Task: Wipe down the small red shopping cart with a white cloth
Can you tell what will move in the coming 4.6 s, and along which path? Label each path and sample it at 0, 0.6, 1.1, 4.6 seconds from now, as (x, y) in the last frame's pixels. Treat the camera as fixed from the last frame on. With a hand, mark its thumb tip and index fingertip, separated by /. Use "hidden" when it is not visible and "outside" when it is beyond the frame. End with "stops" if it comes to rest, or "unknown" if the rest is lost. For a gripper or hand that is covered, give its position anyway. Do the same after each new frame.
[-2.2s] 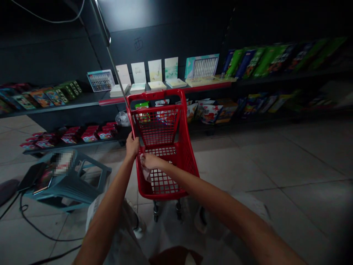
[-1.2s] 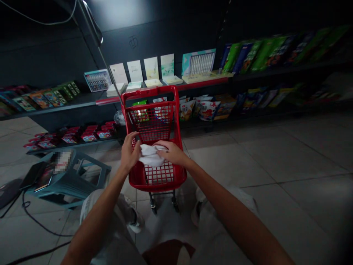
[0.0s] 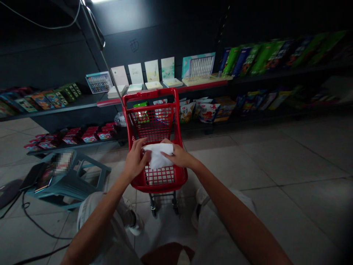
small red shopping cart: (155, 138) (154, 141) (153, 138) (172, 133)
white cloth: (159, 155) (168, 167) (154, 172) (235, 111)
left hand: (149, 153)/(149, 142) (170, 183)/(166, 183) (152, 180)/(148, 182) (145, 156)/(142, 162)
right hand: (161, 154)/(157, 148) (170, 176)/(170, 172) (152, 174)/(159, 174) (240, 117)/(233, 111)

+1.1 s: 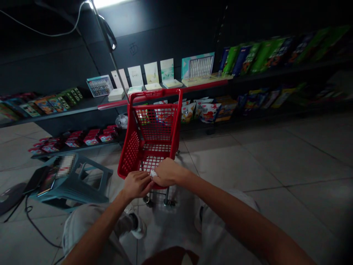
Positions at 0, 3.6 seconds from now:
small red shopping cart: (152, 140) (172, 134)
white cloth: (154, 174) (235, 111)
left hand: (152, 182)/(148, 185) (145, 158)/(143, 164)
right hand: (152, 177)/(159, 176) (240, 117)/(234, 111)

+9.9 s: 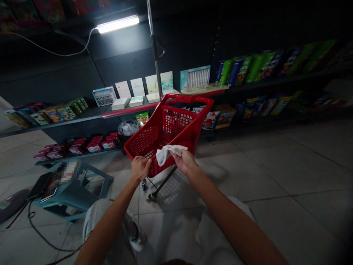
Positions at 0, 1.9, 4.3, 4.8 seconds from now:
white cloth: (167, 153) (175, 154) (190, 168) (188, 166)
left hand: (150, 160)/(148, 168) (156, 149)/(153, 153) (148, 157)/(146, 159) (146, 158)/(145, 160)
right hand: (177, 150)/(178, 145) (177, 151)/(176, 148) (192, 158)/(190, 157) unknown

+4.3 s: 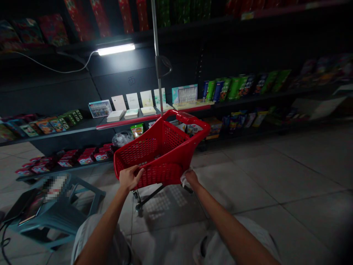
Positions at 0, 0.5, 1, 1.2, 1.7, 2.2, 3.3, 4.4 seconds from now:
small red shopping cart: (160, 149) (161, 151) (161, 150) (161, 150) (161, 150) (163, 152) (157, 153) (146, 153)
white cloth: (184, 180) (182, 177) (179, 175) (178, 174) (201, 147) (210, 151) (201, 138) (168, 146)
left hand: (143, 169)/(141, 171) (141, 170)/(140, 172) (141, 169)/(140, 172) (143, 170)/(141, 172) (141, 169)/(139, 173) (138, 168)/(135, 175) (143, 164)/(144, 157) (148, 160)/(149, 158)

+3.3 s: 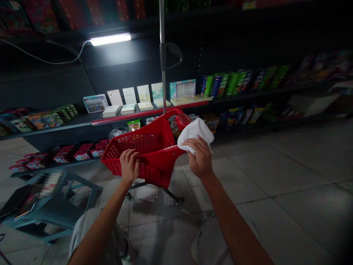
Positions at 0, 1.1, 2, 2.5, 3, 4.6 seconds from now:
small red shopping cart: (152, 149) (141, 149) (137, 154) (140, 153) (140, 153) hidden
white cloth: (195, 134) (163, 142) (164, 121) (165, 110) (176, 119) (127, 162)
left hand: (138, 160)/(138, 153) (142, 156)/(144, 154) (127, 161)/(133, 164) (126, 162)/(130, 165) (124, 161)/(131, 163) unknown
right hand: (188, 150)/(181, 146) (150, 151)/(152, 147) unknown

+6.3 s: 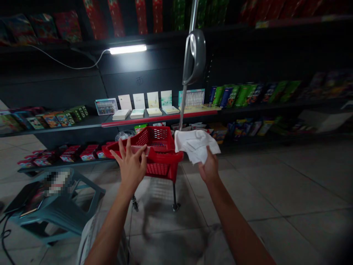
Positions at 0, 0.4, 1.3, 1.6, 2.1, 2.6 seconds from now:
white cloth: (196, 144) (198, 143) (157, 148) (157, 151) (163, 150) (176, 148)
left hand: (143, 154)/(146, 147) (164, 163)/(167, 153) (148, 160)/(149, 157) (138, 158)/(140, 161) (124, 161)/(126, 163) (116, 160)/(120, 161)
right hand: (206, 145)/(203, 141) (205, 143)/(203, 139) (158, 154)/(154, 150) (158, 157)/(153, 155) (167, 157)/(161, 154) (181, 156)/(175, 150)

